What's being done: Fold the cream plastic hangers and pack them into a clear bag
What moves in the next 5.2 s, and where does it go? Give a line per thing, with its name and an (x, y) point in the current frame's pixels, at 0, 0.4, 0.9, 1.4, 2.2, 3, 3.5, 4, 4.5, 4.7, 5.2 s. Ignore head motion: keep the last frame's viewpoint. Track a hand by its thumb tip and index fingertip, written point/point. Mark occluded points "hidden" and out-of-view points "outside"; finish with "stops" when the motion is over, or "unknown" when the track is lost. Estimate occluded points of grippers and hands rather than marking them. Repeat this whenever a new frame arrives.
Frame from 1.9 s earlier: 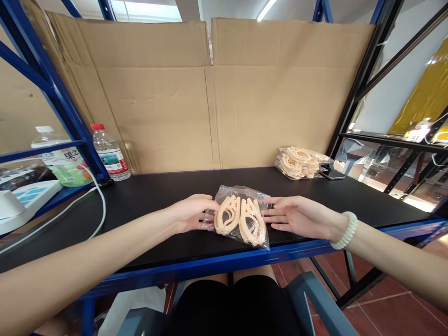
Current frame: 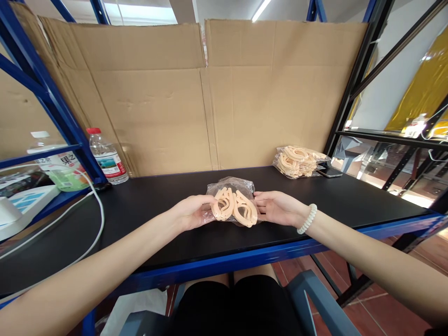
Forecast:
clear bag of folded cream hangers: (233, 203) (232, 200) (232, 199) (230, 196) (238, 192) (295, 147) (300, 144) (301, 147) stops
right hand: (254, 200)/(255, 195) (253, 200)/(253, 195) (250, 200)/(247, 197) (246, 200)/(240, 196) (252, 198)/(247, 191) (310, 147)/(301, 141) (309, 132)/(306, 136) (304, 138)/(309, 143) (308, 138)/(313, 142) (318, 130)/(316, 131) (250, 171)/(247, 172)

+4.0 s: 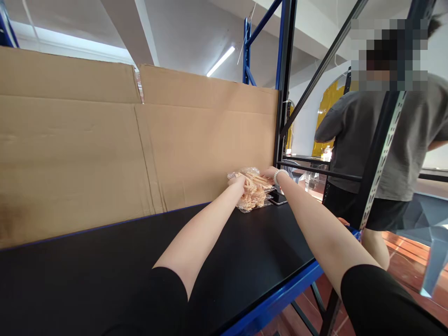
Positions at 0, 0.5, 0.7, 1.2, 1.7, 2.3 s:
left hand: (244, 174)/(243, 177) (247, 184)/(242, 182) (241, 185)/(236, 183) (151, 235)/(156, 229) (105, 255)/(116, 251) (107, 255)/(115, 242)
right hand: (255, 172)/(260, 175) (258, 172)/(262, 175) (264, 165)/(262, 165) (203, 213)/(200, 215) (204, 225)/(203, 222) (205, 226)/(204, 222)

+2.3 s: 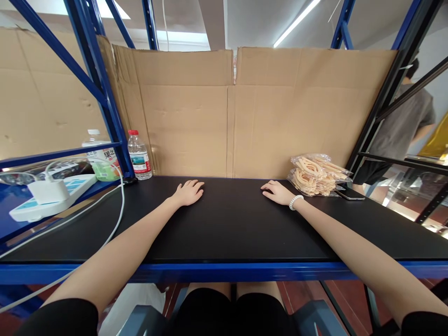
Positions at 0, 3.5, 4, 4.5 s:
right hand: (264, 192)/(261, 190) (262, 191)/(260, 190) (262, 190)/(260, 190) (282, 173)/(278, 174)

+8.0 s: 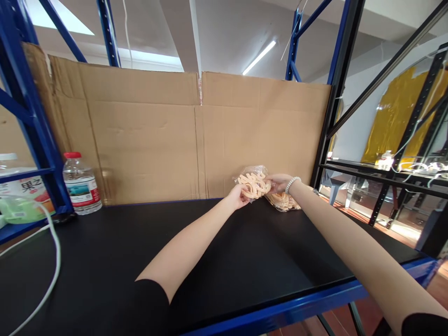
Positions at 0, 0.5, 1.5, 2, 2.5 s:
clear bag of folded cream hangers: (253, 184) (213, 211) (215, 224) (214, 225) (203, 223)
left hand: (250, 192)/(249, 188) (202, 218)/(204, 212) (220, 233)/(217, 217) (218, 254)/(223, 236) (225, 242)/(219, 221)
right hand: (259, 183)/(259, 182) (220, 211)/(223, 207) (232, 209)/(229, 194) (239, 224)/(235, 214) (230, 236)/(229, 239)

